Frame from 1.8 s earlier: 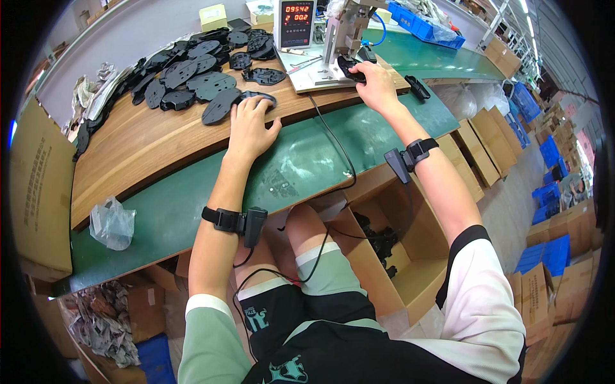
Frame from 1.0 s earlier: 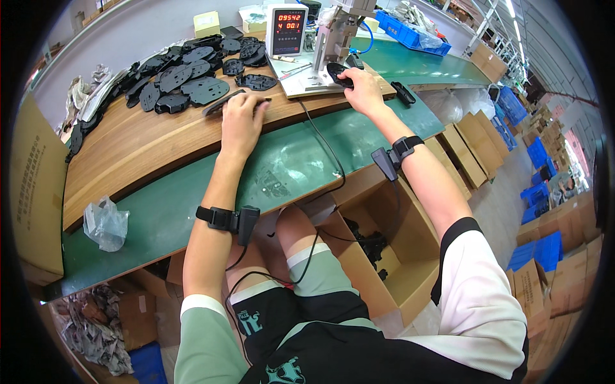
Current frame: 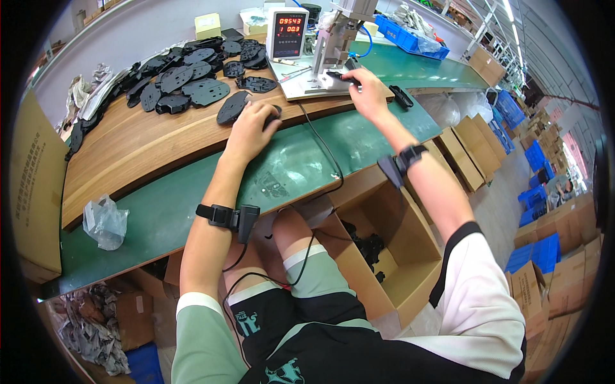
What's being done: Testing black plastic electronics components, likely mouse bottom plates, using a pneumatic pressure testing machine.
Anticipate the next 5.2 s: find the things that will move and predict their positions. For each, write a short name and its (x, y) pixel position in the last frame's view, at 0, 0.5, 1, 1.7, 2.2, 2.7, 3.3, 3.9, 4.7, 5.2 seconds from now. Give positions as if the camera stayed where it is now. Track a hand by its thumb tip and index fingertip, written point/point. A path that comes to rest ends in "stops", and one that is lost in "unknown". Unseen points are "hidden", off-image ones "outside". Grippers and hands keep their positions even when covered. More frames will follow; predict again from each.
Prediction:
black plastic mouse plate: (343, 78) (292, 133) (290, 137) (291, 140) (390, 167) (373, 255) hidden hidden hidden hidden
black plastic mouse plate: (267, 113) (263, 111) (263, 111) (263, 111) (263, 111) (263, 111) (272, 118) (281, 119) (346, 75) (348, 76)
black plastic mouse plate: (233, 108) (233, 108) (233, 108) (233, 108) (239, 104) (242, 107) (216, 112) (226, 119) (240, 118) (243, 118)
left hand: (278, 123)/(274, 113) (286, 116)/(279, 116) (261, 102)/(260, 103) (265, 88)/(266, 83) (240, 118)/(240, 96) (248, 116)/(236, 104) (199, 97)/(190, 92) (224, 113)/(221, 102) (254, 124)/(249, 116) (256, 125)/(252, 116)
right hand: (352, 86)/(344, 77) (309, 156)/(293, 142) (305, 157)/(292, 145) (302, 158)/(293, 147) (388, 187)/(391, 172) (374, 259)/(374, 256) (254, 142)/(252, 114) (279, 138)/(273, 125) (359, 84)/(348, 72) (360, 86)/(346, 76)

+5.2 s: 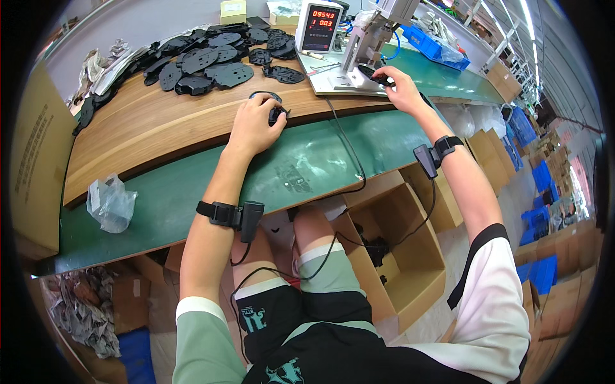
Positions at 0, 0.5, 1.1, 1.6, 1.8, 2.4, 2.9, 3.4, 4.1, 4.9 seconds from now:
black plastic mouse plate: (376, 76) (369, 78) (368, 78) (368, 80) (368, 79) (367, 77) (369, 78) (404, 252) (381, 263) hidden
black plastic mouse plate: (270, 107) (272, 107) (275, 105) (264, 99) (265, 96) (259, 92) (263, 91) (364, 86) (367, 76) (360, 76)
left hand: (281, 115)/(277, 106) (286, 123)/(279, 104) (280, 117)/(280, 101) (266, 104)/(267, 85) (265, 107)/(267, 89) (259, 96)/(257, 82) (263, 99)/(262, 86) (354, 102)/(374, 93) (366, 89)/(374, 83) (298, 81)/(300, 61)
right hand: (388, 88)/(375, 75) (383, 92)/(370, 77) (375, 86)/(370, 77) (374, 89)/(369, 79) (372, 88)/(368, 78) (374, 88)/(369, 78) (376, 86)/(372, 77) (404, 252)/(408, 246) (377, 266)/(378, 261) (370, 91)/(365, 79)

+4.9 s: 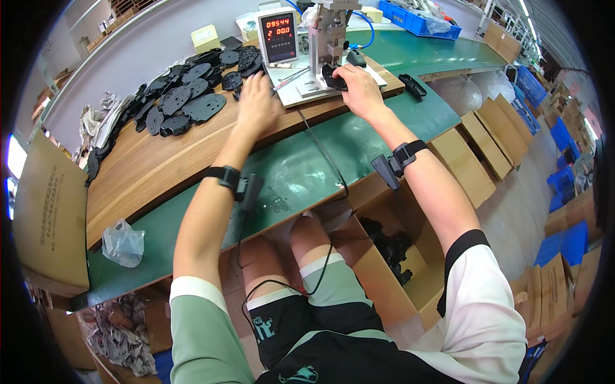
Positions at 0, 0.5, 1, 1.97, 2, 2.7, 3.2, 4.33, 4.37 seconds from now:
black plastic mouse plate: (334, 77) (341, 77) (344, 76) (347, 75) (347, 75) (344, 75) stops
black plastic mouse plate: (252, 91) (266, 123) (268, 115) (269, 113) (268, 112) (265, 112) stops
left hand: (275, 96)/(272, 76) (269, 135)/(268, 116) (264, 128)/(268, 108) (266, 128)/(268, 114) stops

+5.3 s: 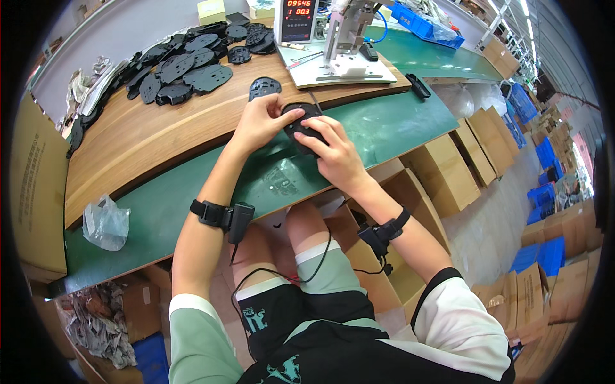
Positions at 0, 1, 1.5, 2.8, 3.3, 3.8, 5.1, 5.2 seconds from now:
black plastic mouse plate: (303, 125) (306, 130) (306, 134) (381, 243) hidden hidden hidden hidden
black plastic mouse plate: (264, 91) (264, 91) (264, 91) (264, 91) (268, 93) (338, 81) (354, 65) (357, 66)
black plastic mouse plate: (209, 78) (209, 78) (209, 78) (220, 78) (224, 88) (249, 92) (247, 84) (247, 85)
left hand: (298, 111)/(282, 118) (278, 102)/(282, 93) (279, 59)/(278, 47) (238, 94)/(229, 82) (231, 96)/(223, 75) (253, 95)/(258, 79) (256, 103)/(256, 94) (257, 102)/(257, 91)
right hand: (318, 147)/(299, 136) (317, 149)/(304, 136) (314, 150)/(303, 137) (389, 237)/(389, 231) (270, 127)/(259, 97) (349, 90)/(342, 81) (364, 78)/(352, 65) (365, 78)/(353, 65)

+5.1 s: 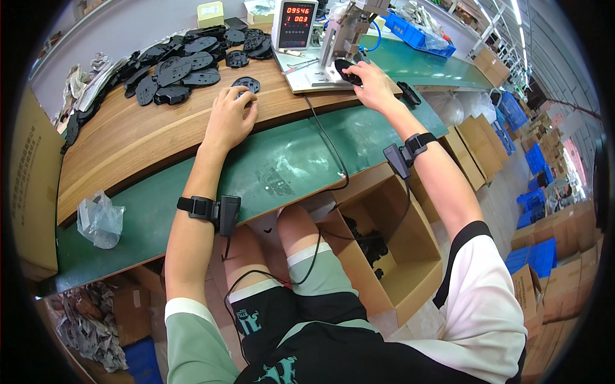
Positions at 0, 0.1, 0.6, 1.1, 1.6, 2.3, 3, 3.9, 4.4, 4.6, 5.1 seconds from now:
black plastic mouse plate: (348, 72) (351, 73) (347, 73) (349, 74) (349, 73) (362, 69) (381, 267) hidden hidden hidden hidden
black plastic mouse plate: (245, 87) (245, 88) (246, 94) (244, 88) (245, 91) (263, 79) (345, 70) stops
black plastic mouse plate: (236, 60) (236, 60) (236, 60) (236, 60) (236, 60) (236, 60) (236, 60) (236, 60) (246, 68) (248, 83) (264, 99)
left hand: (253, 106)/(253, 98) (254, 105)/(254, 94) (250, 108)/(250, 94) (245, 92)/(243, 84) (247, 97)/(241, 83) (260, 93)/(266, 73) (347, 85)/(355, 78) (345, 85)/(352, 62) (251, 82)/(246, 68) (261, 101)/(256, 87) (275, 119)/(271, 98)
right hand: (357, 85)/(346, 72) (359, 85)/(347, 72) (357, 85)/(346, 72) (358, 85)/(346, 73) (358, 85)/(346, 72) (370, 76)/(361, 64) (381, 269)/(381, 261) (349, 86)/(348, 71) (356, 89)/(351, 76) stops

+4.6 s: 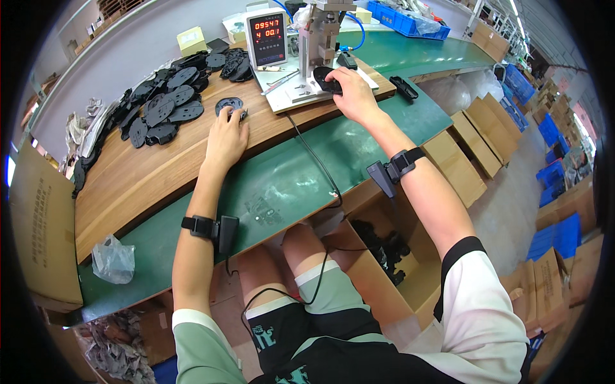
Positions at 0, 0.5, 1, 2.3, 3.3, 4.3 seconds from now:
black plastic mouse plate: (328, 80) (329, 79) (344, 87) hidden hidden hidden
black plastic mouse plate: (231, 108) (247, 124) (276, 93) (326, 77) (330, 79) (341, 75)
black plastic mouse plate: (186, 111) (186, 111) (186, 111) (186, 111) (229, 119) (305, 84)
left hand: (247, 124)/(241, 111) (261, 143)/(254, 121) (277, 111)/(287, 92) (322, 94)/(338, 67) (224, 126)/(204, 115) (300, 106)/(309, 89)
right hand: (337, 93)/(330, 80) (340, 92)/(332, 80) (349, 97)/(346, 87) (361, 136)/(363, 107) (340, 92)/(332, 80) (352, 83)/(345, 74)

